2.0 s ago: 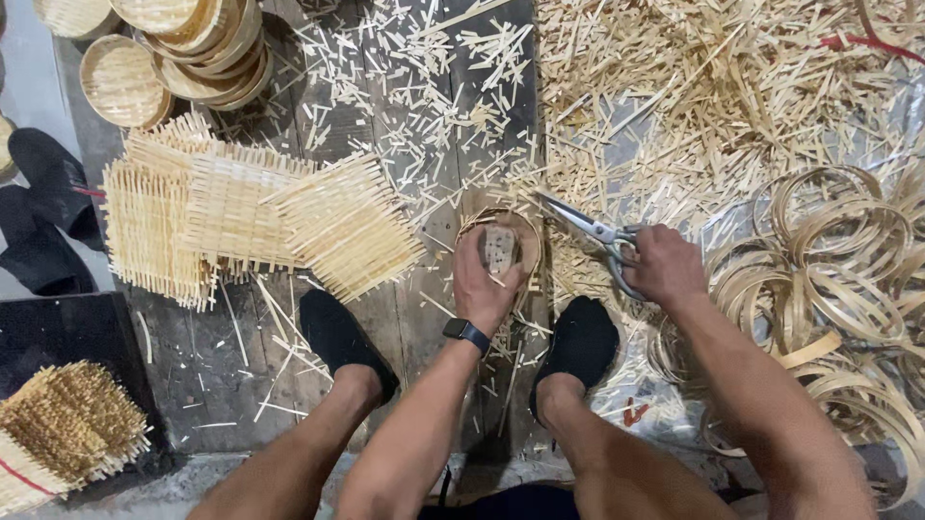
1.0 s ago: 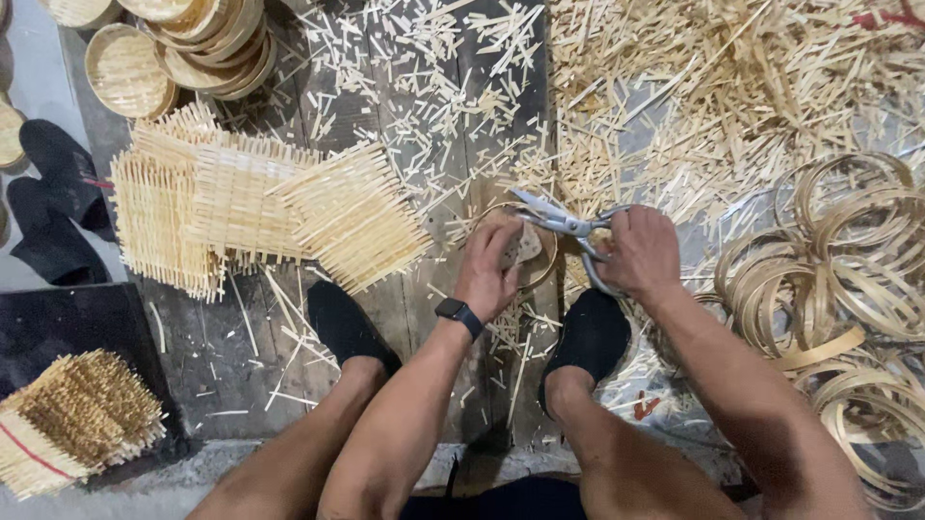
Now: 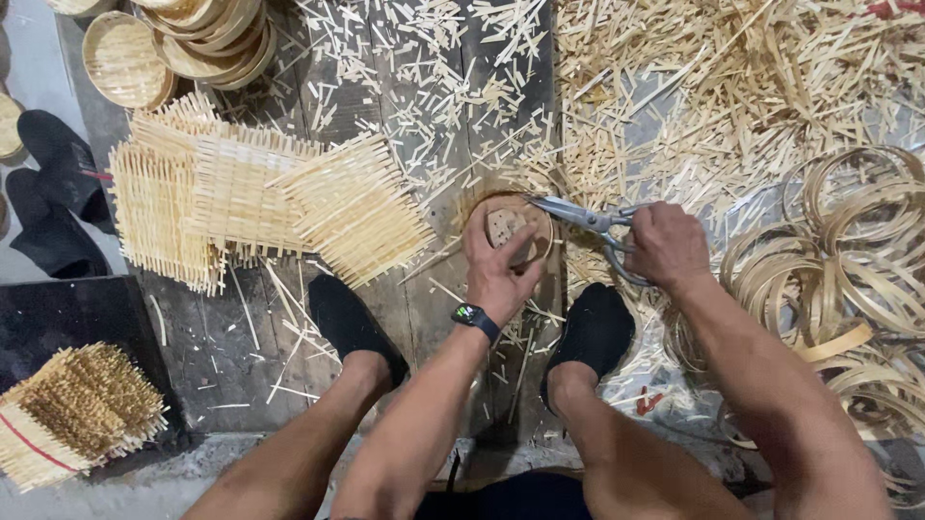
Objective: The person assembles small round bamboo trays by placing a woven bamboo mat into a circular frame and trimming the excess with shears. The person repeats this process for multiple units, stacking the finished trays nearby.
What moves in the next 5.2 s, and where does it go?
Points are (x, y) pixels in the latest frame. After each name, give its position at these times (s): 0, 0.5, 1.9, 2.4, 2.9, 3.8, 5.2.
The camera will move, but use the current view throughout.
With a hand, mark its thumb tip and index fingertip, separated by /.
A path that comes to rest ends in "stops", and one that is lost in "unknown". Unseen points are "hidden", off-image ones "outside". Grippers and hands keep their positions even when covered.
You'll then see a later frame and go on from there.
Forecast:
grey metal shears: (597, 222) (591, 221) (651, 189) (663, 191) stops
round wooden mold with block handle: (507, 231) (514, 238) (533, 251) (545, 276) (536, 275) (542, 248) (531, 261)
small round bamboo tray: (509, 233) (509, 234) (525, 241) (541, 267) (536, 269) (538, 243) hidden
left hand: (540, 259)/(535, 228) (531, 265)/(504, 219) (531, 284)/(535, 229) (522, 242)/(512, 233) (497, 257)/(489, 255) (516, 276)/(518, 273) (449, 195)/(450, 202)
right hand: (627, 234)/(641, 223) (617, 236)/(634, 223) (656, 231)/(687, 217) (566, 244)/(568, 238) (573, 273)/(579, 269) (573, 274)/(574, 273) (556, 274)/(548, 253)

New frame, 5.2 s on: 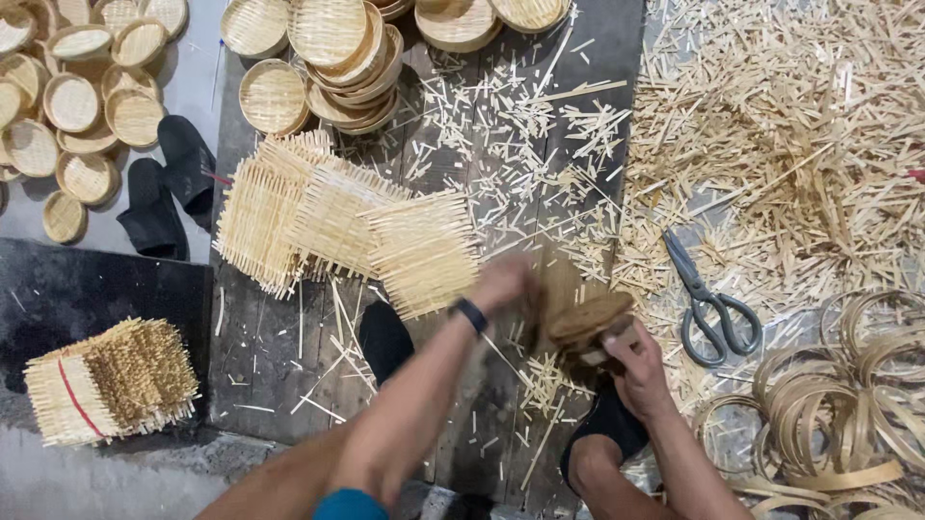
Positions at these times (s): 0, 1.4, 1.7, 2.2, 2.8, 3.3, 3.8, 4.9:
round wooden mold with block handle: (590, 324) (555, 312) (556, 311) (557, 311) hidden hidden hidden hidden
woven bamboo mat: (425, 253) (447, 247) (433, 247) (397, 253) (563, 317) (569, 310) (573, 335) (573, 335)
left hand: (524, 251)/(519, 258) (412, 282)/(407, 285) (389, 265)/(383, 268) (354, 249)/(348, 248) (504, 296)/(504, 289) (522, 310)/(512, 296) (488, 292)/(482, 279) (631, 346)/(645, 350)
right hand: (614, 339)/(605, 320) (581, 327)/(579, 313) (584, 327)/(583, 312) (597, 326)/(591, 322) (601, 325)/(609, 324) (602, 318)/(618, 305) outside (678, 458)/(697, 424)

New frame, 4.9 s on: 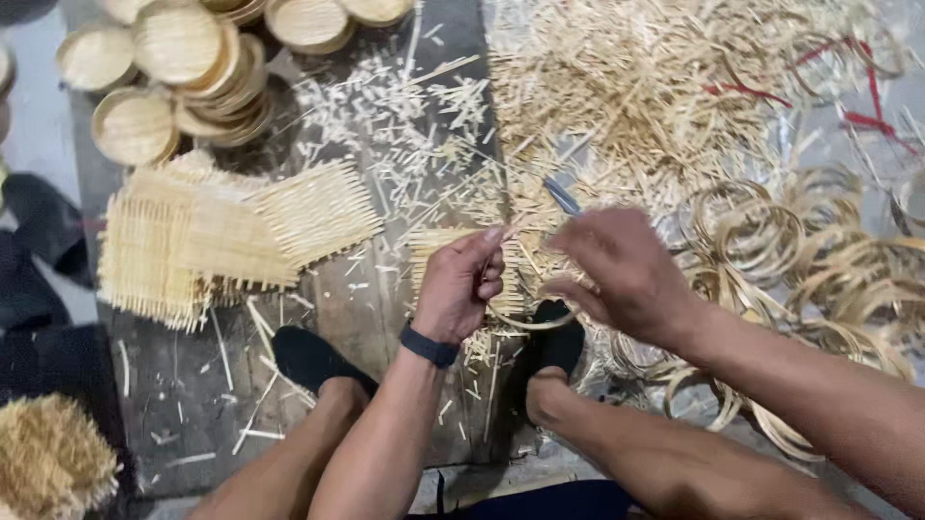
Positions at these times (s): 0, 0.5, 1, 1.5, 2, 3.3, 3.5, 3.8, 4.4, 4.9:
woven bamboo mat: (441, 257) (441, 257) (441, 257) (441, 257) (441, 257) (441, 257) (441, 257) (471, 243) (468, 256) (462, 253)
bamboo ring frame: (529, 289) (525, 340) (470, 262) (461, 268) (462, 267) (466, 272) (464, 270) (469, 258) (466, 265) (462, 253)
left hand: (494, 232)/(508, 235) (453, 217)/(470, 275) (396, 221)/(419, 230) (418, 220)/(420, 239) (424, 262)/(419, 251) (427, 262)/(418, 259) (439, 248)/(436, 238) (460, 219)/(461, 217) (464, 221)/(455, 229) (449, 215)/(432, 200)
right hand: (548, 295)/(551, 259) (482, 277)/(482, 267) (525, 205)/(508, 229) (501, 224)/(499, 246) (496, 252)/(499, 248) (502, 263)/(506, 260) (502, 253)/(507, 258) (461, 297)/(460, 313) (493, 241)/(498, 245) (462, 201)/(466, 212)

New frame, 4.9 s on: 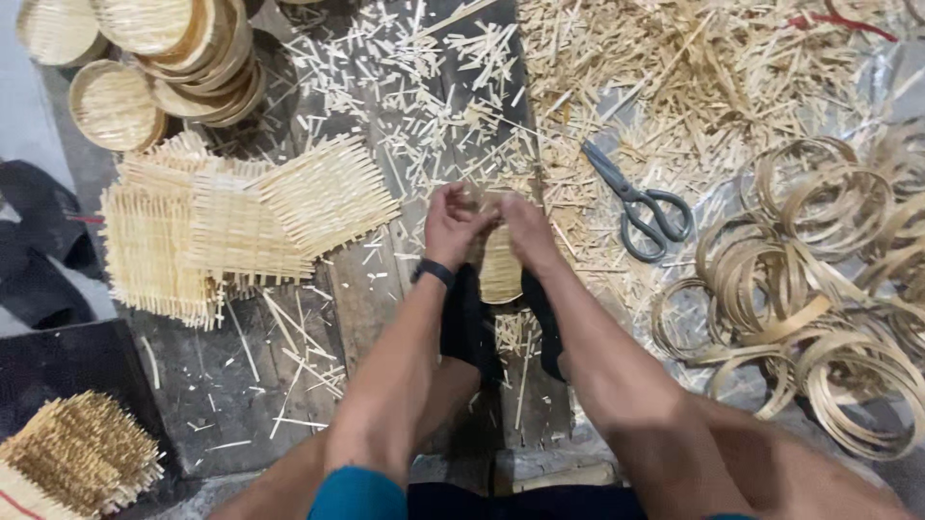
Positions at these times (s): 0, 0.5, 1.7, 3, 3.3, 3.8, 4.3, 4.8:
grey metal shears: (632, 195) (632, 195) (607, 239) (567, 230) (555, 231) (563, 232) (565, 232) (556, 235)
round wooden mold with block handle: hidden hidden (503, 244) (500, 246) (500, 246) (499, 242) (504, 251) (515, 263)
woven bamboo mat: (499, 257) (493, 258) (498, 240) (492, 236) (497, 241) (496, 244) (494, 246) (502, 255)
left hand: (484, 212)/(465, 195) (455, 237)/(444, 227) (515, 273)/(518, 232) (510, 271)/(498, 227) (525, 265)/(521, 233) (528, 274)/(507, 237) (506, 276)/(503, 230) (513, 285)/(521, 245)
right hand: (500, 199)/(503, 209) (509, 190)/(513, 195) (604, 258)/(625, 243) (584, 240)/(602, 224) (576, 249)/(599, 228) (586, 245)/(601, 229) (582, 251)/(609, 232) (578, 254)/(606, 227)

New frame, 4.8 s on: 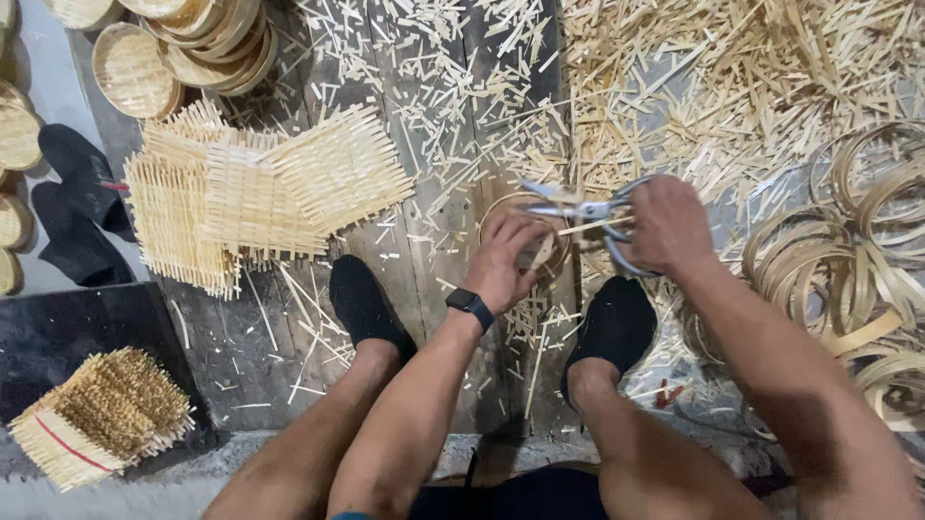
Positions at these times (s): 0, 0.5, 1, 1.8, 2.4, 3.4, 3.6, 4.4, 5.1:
grey metal shears: (590, 212) (610, 210) (598, 215) (677, 172) stops
round wooden mold with block handle: (532, 246) (534, 250) (530, 240) (538, 263) (544, 249) (543, 243) (544, 243) (606, 241) (511, 228)
woven bamboo mat: (522, 234) (527, 238) (530, 237) (544, 250) (545, 250) (527, 221) (532, 219) outside hidden
bamboo ring frame: (522, 235) (527, 238) (530, 237) (544, 250) (545, 250) (527, 221) (532, 219) outside hidden
left hand: (529, 269)/(540, 227) (521, 262)/(550, 245) (539, 278)/(557, 244) (535, 216)/(536, 205) (508, 225)/(516, 228) (514, 213)/(520, 206) (516, 208)/(522, 212) (274, 85)/(329, 70) (386, 220)/(376, 178)
right hand: (611, 237)/(648, 208) (623, 237)/(660, 216) (618, 241)/(654, 209) (604, 239)/(613, 218) (583, 249)/(581, 257) (526, 258)/(529, 258) (528, 256)/(529, 258) (612, 249)/(596, 242) (545, 250)/(540, 237)

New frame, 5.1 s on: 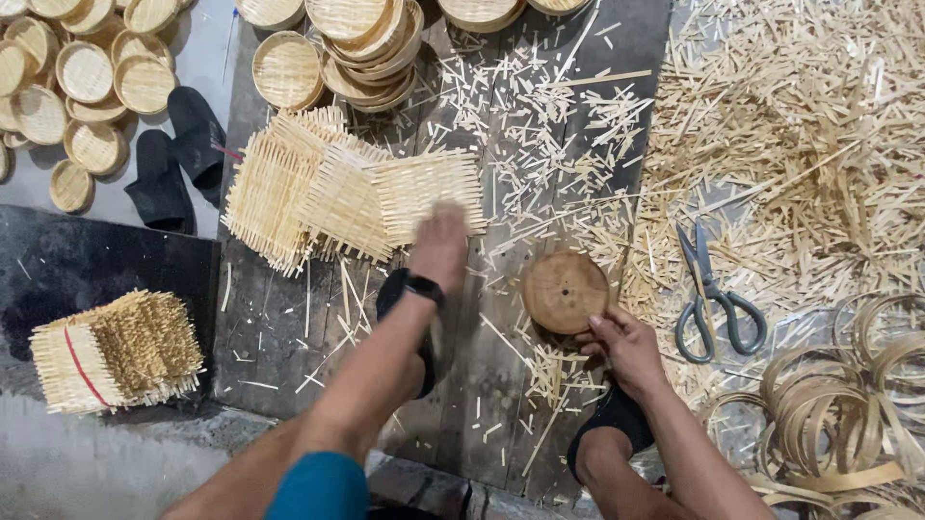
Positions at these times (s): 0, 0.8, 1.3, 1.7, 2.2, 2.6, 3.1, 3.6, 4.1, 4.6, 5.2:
woven bamboo mat: (428, 195) (574, 297) stops
bamboo ring frame: hidden hidden hidden hidden outside (719, 342) (631, 352) (595, 328) (576, 300) (574, 294) (571, 304)
left hand: (452, 252)/(457, 216) (530, 348)/(558, 333) (527, 285)/(515, 281) (523, 278)/(506, 258) (509, 246)/(492, 228) (655, 280)/(680, 290) (601, 275)/(589, 288) (558, 279)/(555, 277) (535, 287)/(533, 271) (534, 283)/(531, 273) (535, 283)/(529, 283)
right hand: (592, 319)/(587, 307) (604, 309)/(606, 297) (601, 304)/(616, 299) (768, 311)/(781, 310) outside (800, 374)/(774, 363) (682, 300)/(695, 340) (665, 320)/(665, 318) (616, 302)/(626, 296) (618, 300)/(627, 295) (615, 307)/(618, 302)

